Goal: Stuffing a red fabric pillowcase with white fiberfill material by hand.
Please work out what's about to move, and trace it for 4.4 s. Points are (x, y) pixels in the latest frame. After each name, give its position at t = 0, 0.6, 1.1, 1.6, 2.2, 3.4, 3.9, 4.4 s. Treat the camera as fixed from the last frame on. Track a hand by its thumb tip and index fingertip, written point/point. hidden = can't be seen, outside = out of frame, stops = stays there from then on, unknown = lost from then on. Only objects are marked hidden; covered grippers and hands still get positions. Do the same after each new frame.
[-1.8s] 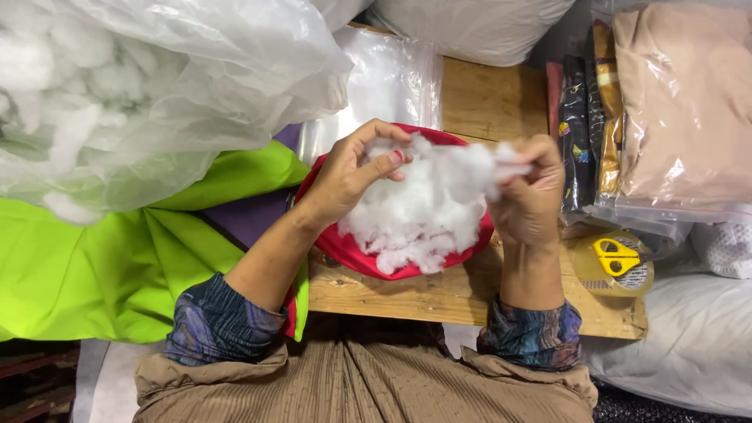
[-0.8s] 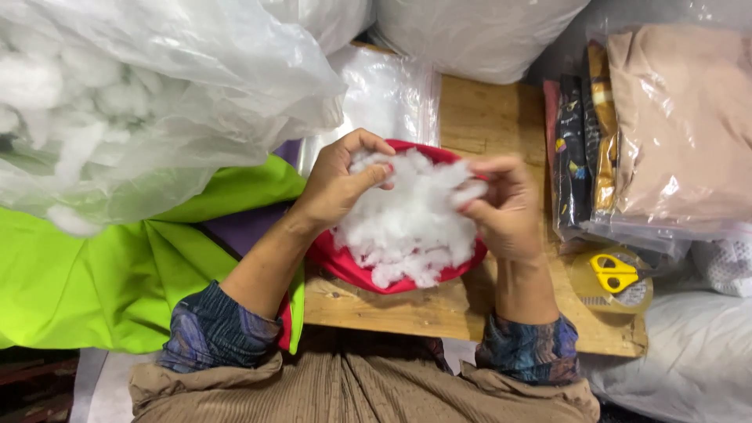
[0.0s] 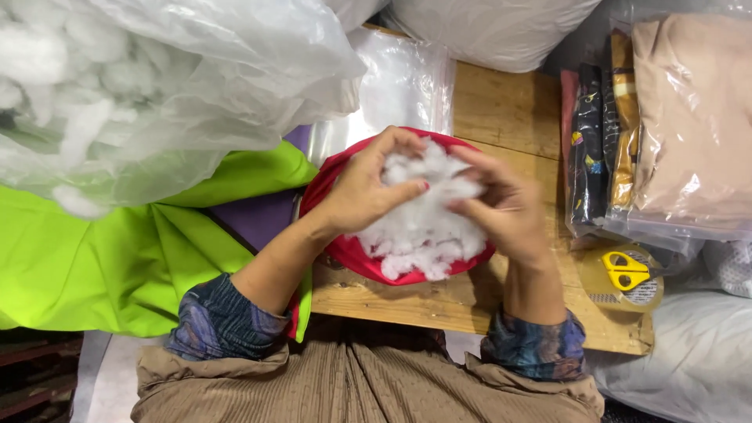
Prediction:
pile of white fiberfill: (423, 211) (428, 213) (428, 212) (430, 211) (423, 214) (416, 204) (419, 193) (412, 201)
left hand: (428, 187)/(424, 144) (419, 201)/(422, 142) (423, 181)/(428, 161) (411, 178)/(410, 139) (416, 190)/(422, 159) (390, 264)/(411, 207) (370, 176)/(384, 176) (374, 192)/(393, 171)
right hand: (442, 204)/(460, 142) (458, 178)/(471, 168) (457, 203)/(468, 166) (515, 159)/(519, 159) (472, 195)/(476, 182) (425, 239)/(413, 197) (453, 201)/(449, 182) (431, 224)/(409, 187)

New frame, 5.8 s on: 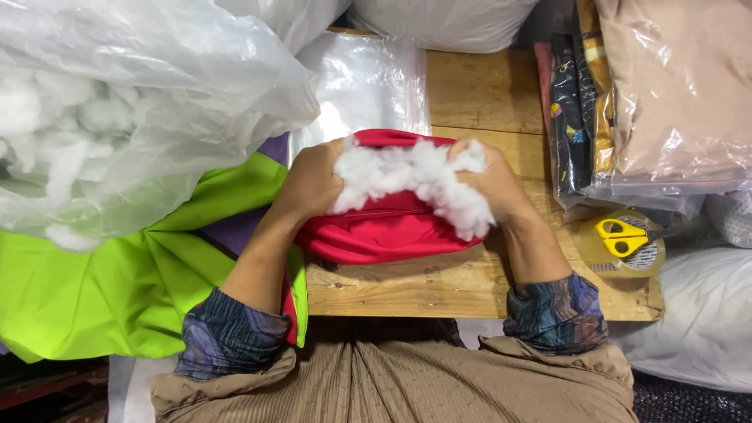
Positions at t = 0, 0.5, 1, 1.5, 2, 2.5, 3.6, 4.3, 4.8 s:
pile of white fiberfill: (409, 176) (405, 197) (405, 179) (400, 193) (392, 194) (415, 198) (414, 182) (400, 191) (402, 196)
left hand: (335, 175)/(353, 152) (364, 197)/(376, 154) (349, 195)/(362, 168) (372, 227)/(385, 179) (436, 245)/(428, 213) (394, 208)/(383, 195) (374, 220)/(376, 201) (396, 220)/(389, 206) (392, 232)/(396, 209)
right hand: (445, 183)/(442, 162) (381, 232)/(387, 182) (435, 183)/(447, 165) (405, 209)/(407, 160) (446, 191)/(429, 153) (463, 182)/(462, 163) (478, 176)/(481, 155) (437, 200)/(435, 186) (424, 206)/(435, 133)

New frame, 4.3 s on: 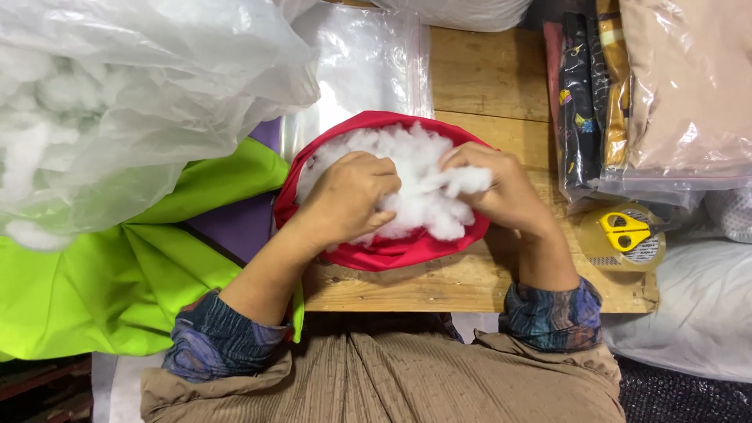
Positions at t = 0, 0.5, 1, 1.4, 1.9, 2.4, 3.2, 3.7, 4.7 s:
pile of white fiberfill: (402, 182) (404, 187) (390, 196) (390, 204) (404, 200) stops
handful of white fiberfill: hidden hidden hidden hidden hidden (30, 87) (69, 161) (130, 170) (243, 255)
left hand: (396, 212)/(389, 198) (391, 224)/(396, 200) (373, 223)/(374, 170) (374, 224)/(365, 165) (130, 232)/(44, 192) (37, 107)/(20, 87) (87, 156)/(54, 105) (45, 237)/(13, 219) (236, 264)/(231, 240)
right hand: (440, 192)/(439, 177) (428, 200)/(441, 121) (386, 221)/(385, 162) (404, 217)/(400, 144) (131, 276)/(60, 230) (84, 84)/(40, 80) (86, 153)/(72, 155) (153, 157)/(136, 158) (245, 283)/(204, 275)

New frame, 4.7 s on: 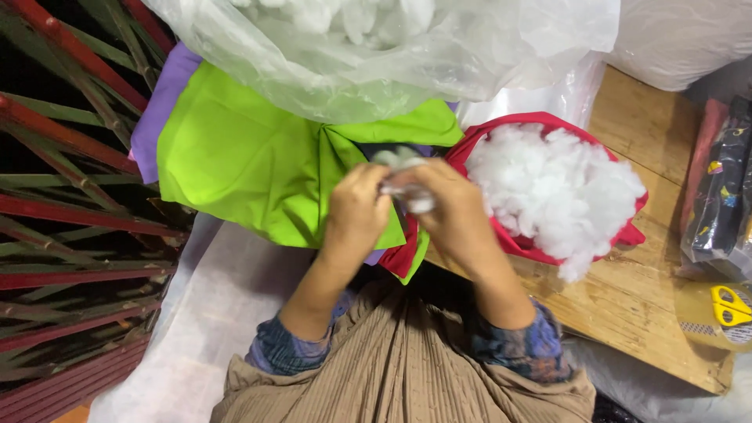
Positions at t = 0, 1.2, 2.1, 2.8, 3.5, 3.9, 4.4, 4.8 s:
pile of white fiberfill: (552, 192) (552, 192) (582, 195) (597, 193) (597, 193) (556, 193) (564, 189) (582, 185)
handful of white fiberfill: (405, 186) (670, 175) (678, 203) (622, 202) (683, 210) (603, 205) (633, 237) (602, 195)
left hand: (381, 194)/(392, 172) (559, 181)/(567, 173) (556, 170)/(579, 146) (557, 184)/(589, 154) (562, 179)/(586, 159) (509, 218)/(525, 208) (513, 207)/(527, 195) (574, 193)/(565, 181)
right hand: (405, 207)/(390, 185) (623, 177)/(637, 159) (658, 210)/(648, 193) (589, 193)/(594, 188) (640, 205)/(644, 199) (577, 198)/(579, 192) (598, 235)/(594, 236) (571, 188)/(573, 180)

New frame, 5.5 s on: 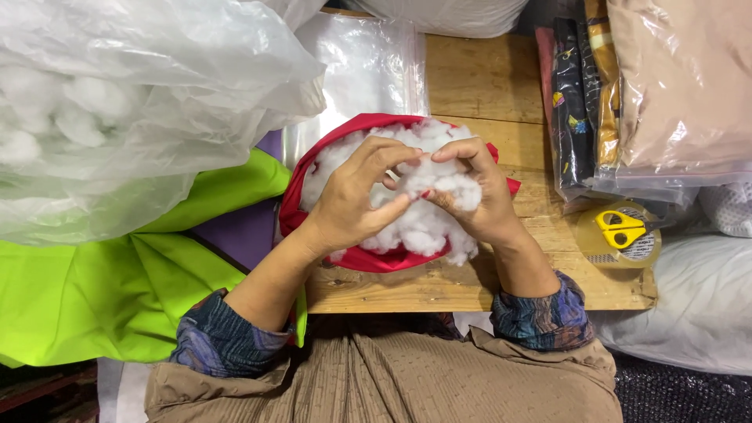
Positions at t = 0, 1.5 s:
handful of white fiberfill: (447, 186) (424, 185)
left hand: (413, 192)/(421, 153) (399, 192)/(407, 180)
right hand: (425, 191)/(441, 154) (416, 190)/(421, 176)

